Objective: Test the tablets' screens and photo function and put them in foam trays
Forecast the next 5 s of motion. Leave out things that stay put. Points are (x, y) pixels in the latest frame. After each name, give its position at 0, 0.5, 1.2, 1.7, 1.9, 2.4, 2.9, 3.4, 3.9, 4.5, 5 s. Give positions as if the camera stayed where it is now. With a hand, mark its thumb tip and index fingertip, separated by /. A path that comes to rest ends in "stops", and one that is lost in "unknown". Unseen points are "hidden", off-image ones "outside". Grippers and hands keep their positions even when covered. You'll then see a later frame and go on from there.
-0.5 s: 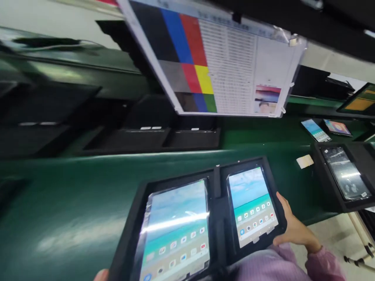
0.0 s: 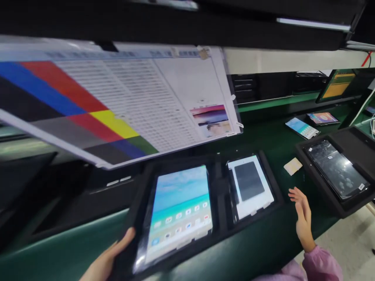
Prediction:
black foam tray: (94, 199) (94, 199) (153, 185) (156, 180) (154, 175) (160, 220) outside outside outside outside outside
tablet in plastic film: (112, 176) (112, 176) (129, 178) (136, 174) (134, 171) (128, 203) (109, 280) outside (158, 241) stops
tablet in plastic film: (147, 163) (147, 163) (189, 161) (192, 158) (192, 155) (193, 176) (199, 224) (199, 234) (215, 222) (213, 220) (203, 218)
right hand: (296, 201)/(293, 190) (296, 199)/(290, 197) (273, 147)/(274, 145) (284, 148)/(294, 142) (285, 147)/(292, 144) (265, 174)/(267, 168) (223, 184)/(224, 176) (221, 189)/(228, 180) (220, 189)/(227, 178) (219, 188)/(224, 178) (215, 213)/(220, 190)

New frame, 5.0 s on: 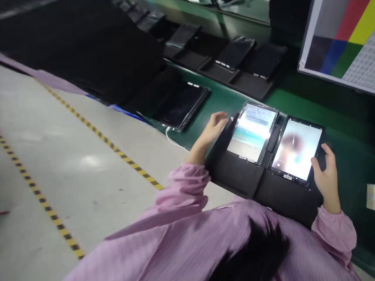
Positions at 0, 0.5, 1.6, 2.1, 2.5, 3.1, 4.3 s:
tablet in plastic film: (253, 133) (253, 133) (253, 133) (253, 133) (253, 133) (253, 133) (273, 136)
tablet in plastic film: (297, 150) (322, 156) stops
small white foam block: (371, 196) (371, 196) (371, 196) (368, 177) (354, 165) (355, 167) outside
left hand: (228, 119)/(227, 114) (236, 141)/(233, 125) (261, 169)/(266, 173) (295, 192)/(300, 192) (305, 188)/(311, 182) (281, 170)/(281, 146) (262, 110)/(262, 116)
right hand: (313, 157)/(322, 145) (313, 174)/(334, 151) (341, 179)/(366, 162) (356, 180)/outside (342, 168)/(364, 170) (342, 171)/(364, 171) (339, 161)/(353, 150)

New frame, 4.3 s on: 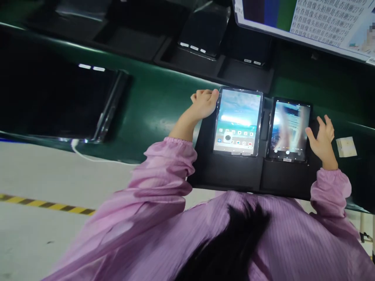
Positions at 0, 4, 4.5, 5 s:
tablet in plastic film: (238, 121) (374, 100) stops
small white foam block: (346, 147) (350, 139) (351, 137) (361, 144)
right hand: (305, 130)/(315, 117) (335, 134)/(342, 128) (337, 133)/(344, 128) (346, 138)/(352, 132)

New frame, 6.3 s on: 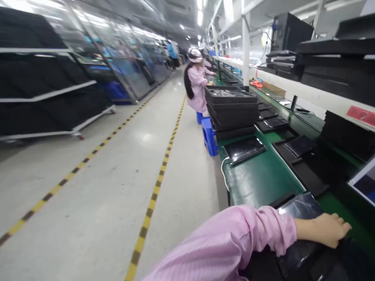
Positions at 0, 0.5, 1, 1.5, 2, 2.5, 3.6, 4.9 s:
black foam tray: (319, 264) (319, 264) (319, 264) (319, 264) (319, 264) (319, 264) (319, 264) outside
tablet in plastic film: (300, 222) (300, 222) (300, 222) (308, 224) (311, 223) (310, 223) (311, 227) (302, 228)
tablet in plastic film: (346, 267) (346, 267) outside (357, 277) (361, 277) outside outside outside
left hand: (339, 240)/(350, 230) (340, 234)/(346, 235) (306, 217)/(304, 190) (294, 236)/(298, 197) (285, 248)/(294, 203) (285, 247)/(290, 204) (285, 255)/(290, 204) (291, 205)/(292, 204)

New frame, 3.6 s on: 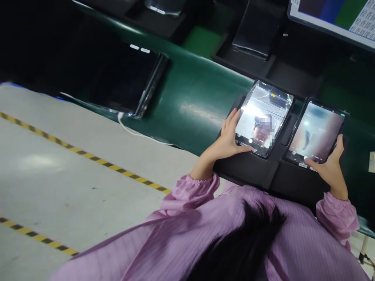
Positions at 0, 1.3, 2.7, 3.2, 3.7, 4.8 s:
black foam tray: (280, 160) (275, 166) hidden hidden hidden outside
tablet in plastic film: (264, 119) (258, 124) hidden hidden hidden outside
tablet in plastic film: (316, 134) (303, 171) hidden hidden hidden outside
black foam tray: (271, 62) (271, 62) (271, 62) hidden hidden (335, 84)
tablet in plastic film: (258, 30) (258, 30) (258, 30) hidden hidden (339, 60)
small white foam block: (372, 162) (372, 162) outside (374, 158) outside (373, 152)
left hand: (254, 149)/(240, 109) (242, 110)/(246, 107) unknown
right hand: (304, 158)/(339, 135) (330, 175)/(330, 163) (364, 153)/outside (364, 155)/outside (368, 154)/outside (363, 150)/outside

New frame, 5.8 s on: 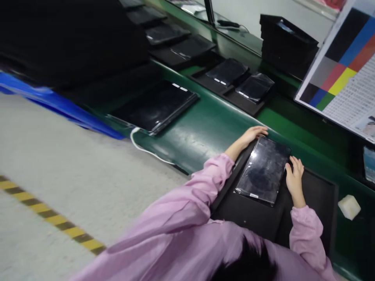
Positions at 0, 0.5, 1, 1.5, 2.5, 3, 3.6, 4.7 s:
tablet in plastic film: (264, 169) (263, 168) (264, 164) (265, 163) (266, 154) stops
left hand: (264, 128)/(266, 131) (266, 129)/(269, 132) (263, 128)/(268, 131) (263, 126)/(269, 133) (259, 123)/(267, 124) (257, 124)/(266, 124) stops
right hand: (287, 163)/(287, 157) (284, 163)/(288, 155) (284, 163)/(289, 154) (284, 163)/(289, 153) (268, 187)/(290, 164) (268, 188)/(290, 164) (268, 187)/(290, 164) (259, 192)/(284, 165)

